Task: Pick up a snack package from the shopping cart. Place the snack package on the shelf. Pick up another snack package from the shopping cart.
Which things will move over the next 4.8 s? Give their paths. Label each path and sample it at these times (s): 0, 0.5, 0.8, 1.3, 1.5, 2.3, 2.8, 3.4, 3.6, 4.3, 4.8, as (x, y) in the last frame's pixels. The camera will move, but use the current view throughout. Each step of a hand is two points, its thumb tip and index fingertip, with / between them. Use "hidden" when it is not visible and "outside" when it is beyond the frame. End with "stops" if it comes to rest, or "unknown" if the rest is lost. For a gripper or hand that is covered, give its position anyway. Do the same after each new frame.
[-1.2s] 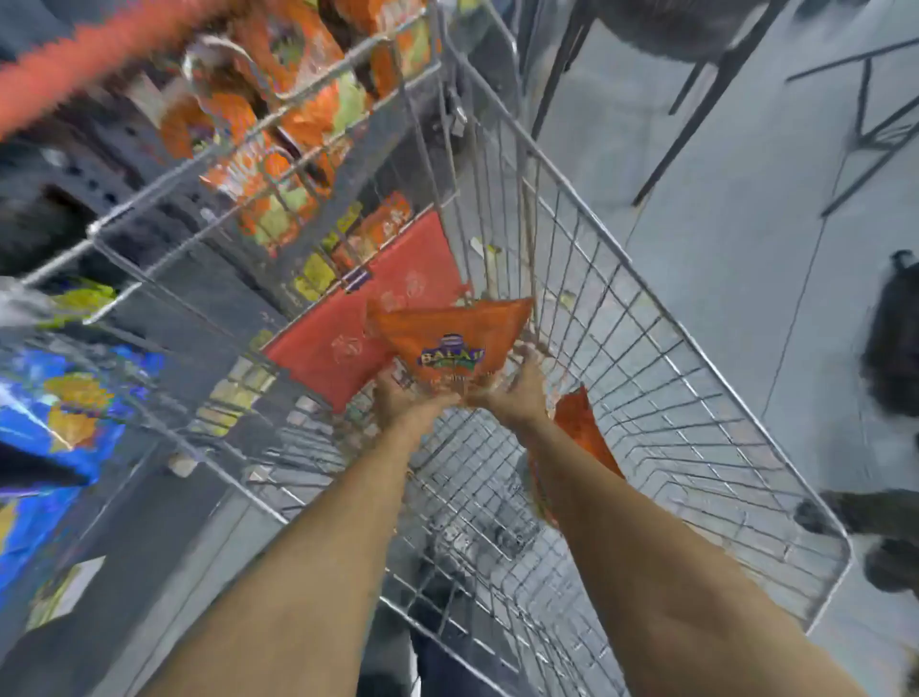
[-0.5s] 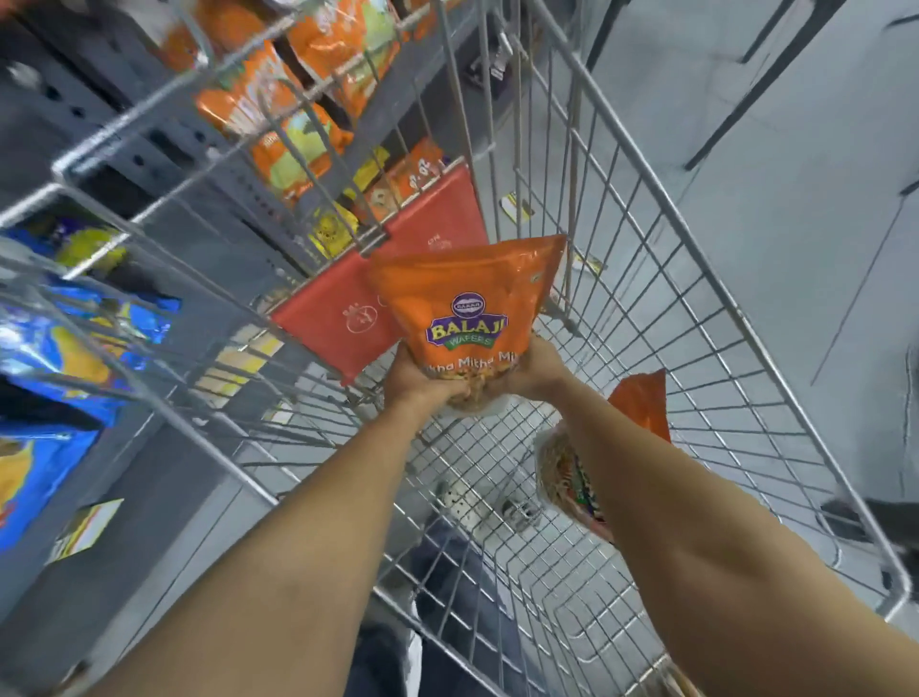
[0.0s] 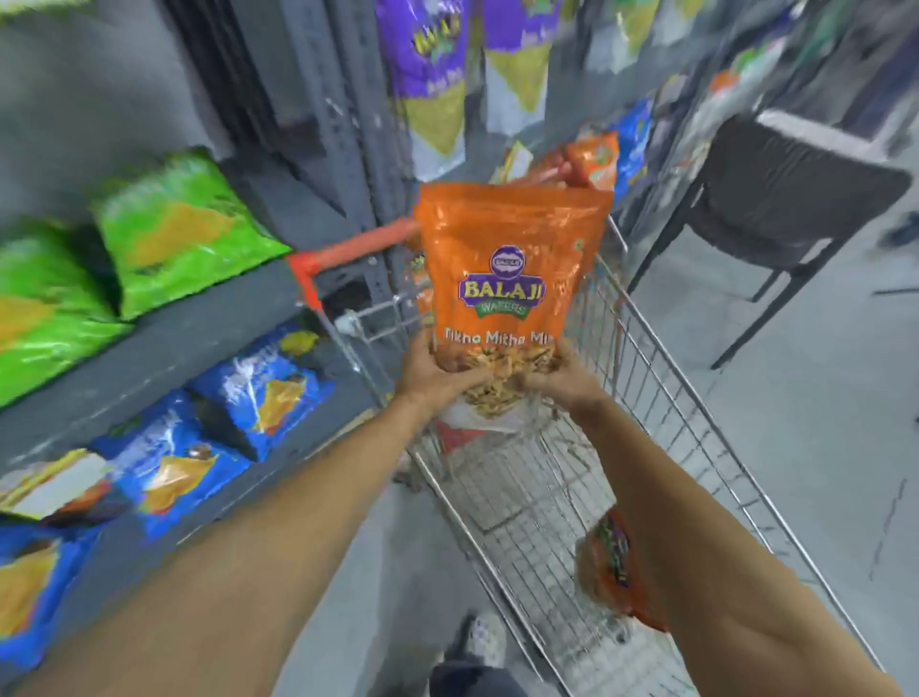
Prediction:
orange Balaji Tikha Mitha Mix pouch: (501, 313) outside hidden hidden hidden hidden hidden hidden hidden hidden hidden
orange Balaji Tikha Mitha Mix pouch: (617, 568) (617, 568) (617, 568) (617, 568) (617, 568) (617, 568) (617, 568) (617, 568) (615, 548) (623, 457) (500, 223)
left hand: (490, 374)/(456, 333) outside unknown
right hand: (509, 397)/(517, 350) outside unknown

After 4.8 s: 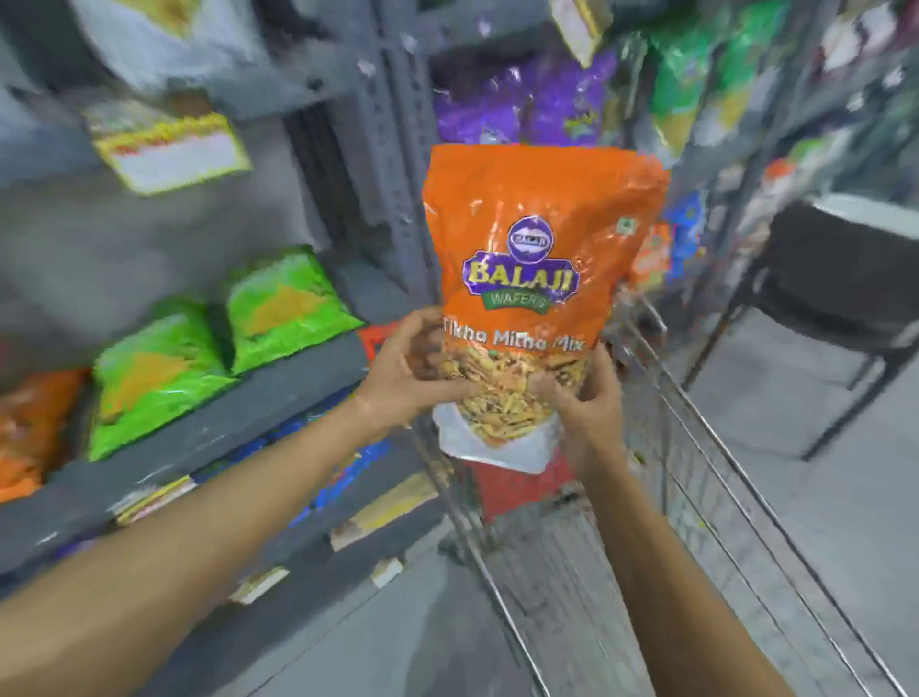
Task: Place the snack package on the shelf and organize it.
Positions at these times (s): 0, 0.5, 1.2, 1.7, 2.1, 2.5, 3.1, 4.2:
orange Balaji Tikha Mitha Mix pouch: (520, 309) outside hidden hidden hidden hidden hidden hidden
left hand: (476, 399)/(456, 333) outside unknown
right hand: (525, 378)/(553, 336) outside unknown

